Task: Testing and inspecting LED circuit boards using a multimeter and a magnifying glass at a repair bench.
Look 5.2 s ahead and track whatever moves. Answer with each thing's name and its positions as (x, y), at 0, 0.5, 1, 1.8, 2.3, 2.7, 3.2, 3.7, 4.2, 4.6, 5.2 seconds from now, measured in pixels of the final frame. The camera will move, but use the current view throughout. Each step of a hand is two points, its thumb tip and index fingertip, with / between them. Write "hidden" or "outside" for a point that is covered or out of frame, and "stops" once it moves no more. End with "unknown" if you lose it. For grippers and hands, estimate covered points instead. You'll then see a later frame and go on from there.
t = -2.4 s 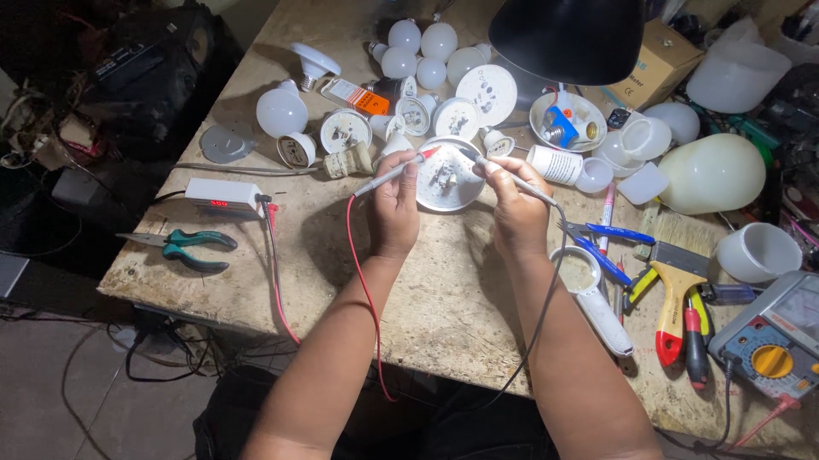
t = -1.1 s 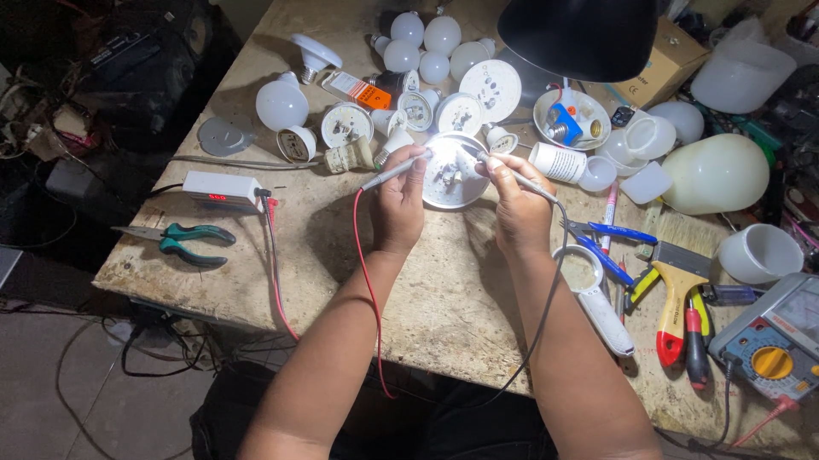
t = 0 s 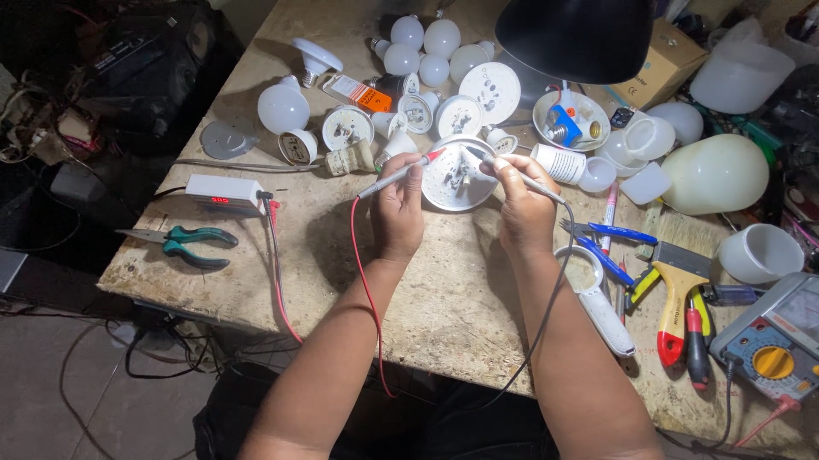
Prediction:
open LED bulb with round circuit board: (458, 174) (458, 176) (458, 174) (457, 173) (449, 173) (456, 171) (477, 157) (477, 160) (472, 163) (455, 167) (427, 168)
red-tipped test probe: (395, 176) (402, 173) (401, 173) (406, 174) (390, 166) (393, 166) (412, 181) (426, 185) (423, 187) (407, 184) (374, 174)
black-tipped test probe: (522, 179) (519, 178) (517, 177) (522, 179) (517, 180) (520, 178) (531, 170) (541, 168) (544, 169) (524, 170) (519, 171)
left hand: (416, 167)/(419, 159) (421, 165)/(425, 159) (424, 164)/(426, 156) (426, 164)/(429, 154) (412, 155)/(417, 147) (412, 157)/(415, 148) (437, 170)/(441, 162) (450, 175)/(450, 165) (442, 175)/(441, 163) (425, 173)/(424, 159) (391, 162)/(396, 156)
right hand: (495, 160)/(495, 156) (493, 162)/(493, 157) (490, 162)/(491, 156) (495, 162)/(495, 157) (500, 167)/(499, 161) (502, 164)/(501, 159) (517, 158)/(515, 151) (519, 157)/(526, 145) (521, 152)/(529, 140) (499, 157)/(503, 146) (494, 159)/(497, 150)

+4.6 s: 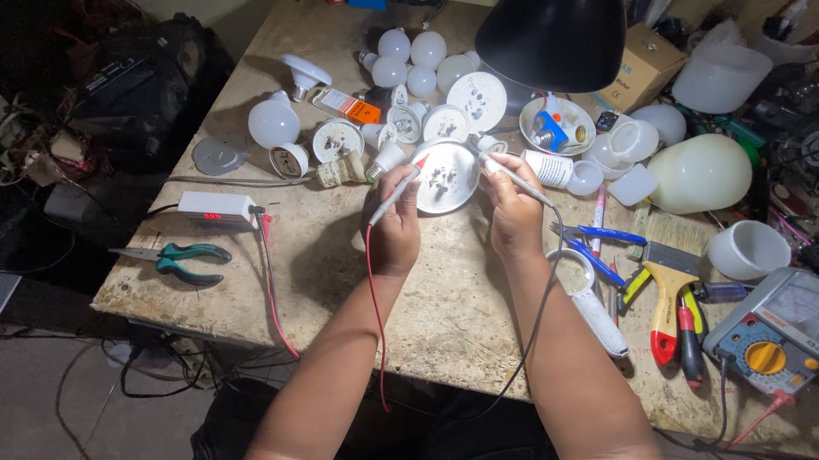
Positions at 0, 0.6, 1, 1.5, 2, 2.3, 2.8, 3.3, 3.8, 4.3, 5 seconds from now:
open LED bulb with round circuit board: (444, 176) (417, 178) (432, 179) (435, 179) (435, 178) (436, 179) (437, 180) (438, 180) (438, 182) (439, 181) (446, 180)
red-tipped test probe: (397, 194) (364, 185) (379, 186) (384, 183) (386, 181) (385, 182) (384, 181) (381, 185) (381, 184) (384, 182) (389, 184)
black-tipped test probe: (512, 176) (507, 178) (505, 181) (494, 181) (493, 179) (494, 179) (503, 179) (500, 181) (506, 182) (498, 182) (509, 178)
left hand: (414, 183)/(413, 170) (380, 173)/(385, 167) (397, 175)/(399, 168) (404, 171)/(406, 165) (405, 171)/(407, 164) (407, 170)/(407, 165) (403, 172)/(405, 167) (402, 175)/(406, 168) (399, 175)/(404, 170) (403, 171)/(407, 167) (407, 175)/(412, 170)
right hand: (487, 165)/(490, 153) (482, 167)/(485, 158) (476, 168)/(479, 158) (464, 168)/(471, 155) (464, 168)/(471, 154) (468, 168)/(474, 155) (474, 166)/(482, 153) (470, 167)/(476, 155) (473, 166)/(478, 156) (468, 168)/(474, 156) (481, 164)/(486, 154)

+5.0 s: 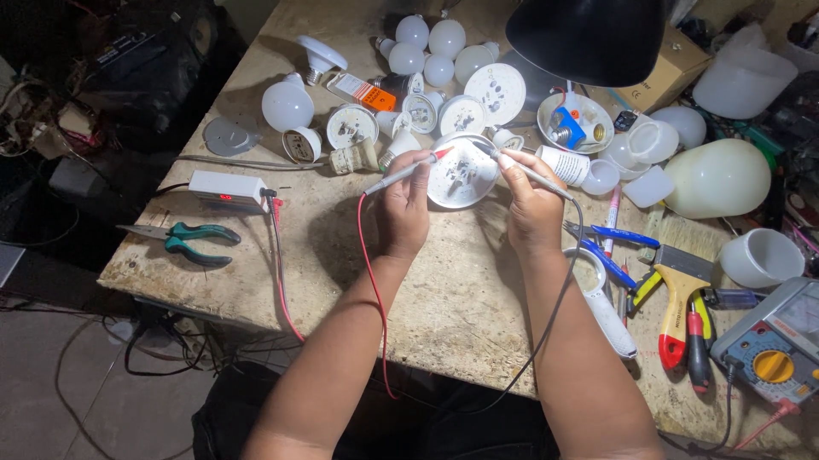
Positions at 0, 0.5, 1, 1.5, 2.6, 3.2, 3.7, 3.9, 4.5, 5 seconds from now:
right hand: (499, 156)/(505, 146) (490, 162)/(495, 153) (488, 161)/(493, 151) (487, 158)/(493, 148) (500, 157)/(504, 148) (487, 162)/(491, 153) stops

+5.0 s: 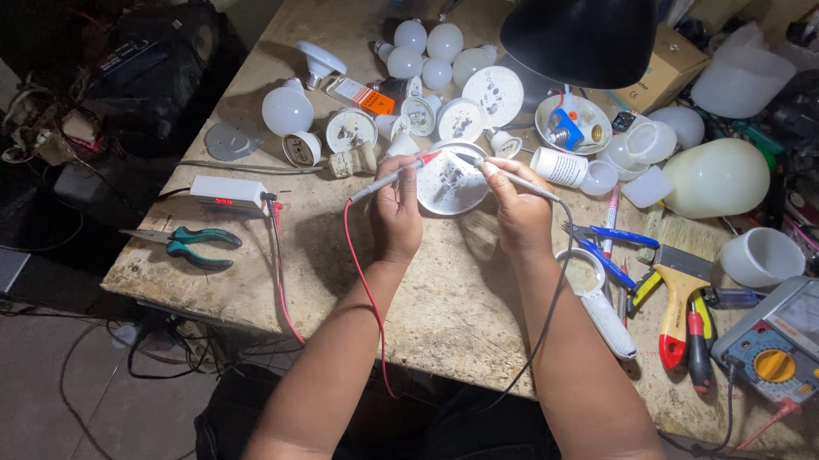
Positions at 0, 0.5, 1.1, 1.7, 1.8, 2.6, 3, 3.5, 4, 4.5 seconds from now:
red-tipped test probe: (388, 179) (393, 177) (390, 178) (389, 183) (386, 183) (394, 180) (395, 178) (396, 177) (393, 172) (412, 187)
left hand: (408, 168)/(414, 163) (411, 166)/(417, 162) (414, 165)/(420, 162) (408, 172)/(413, 167) (406, 173)/(410, 167) (410, 170)/(415, 164) (422, 168)/(427, 163) (423, 167)/(428, 163) (418, 163)/(421, 161) (434, 173)/(433, 163)

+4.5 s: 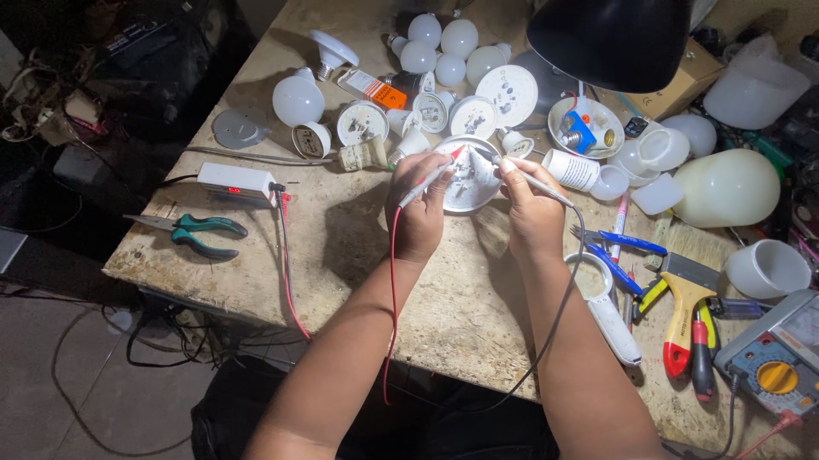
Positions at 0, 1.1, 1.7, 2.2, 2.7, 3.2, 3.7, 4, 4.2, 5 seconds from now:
open LED bulb with round circuit board: (466, 175) (466, 175) (458, 175) (449, 175) (451, 174) (454, 172) stops
red-tipped test probe: (426, 183) (412, 176) (406, 176) (404, 174) (407, 173) (399, 174) stops
left hand: (449, 169)/(449, 159) (435, 167)/(437, 163) (429, 167)/(430, 160) (418, 172)/(422, 162) (421, 169)/(426, 161) (423, 165)/(425, 160) (427, 164)/(428, 164) (428, 165)/(428, 163) (426, 165)/(427, 163) (420, 169)/(424, 168)

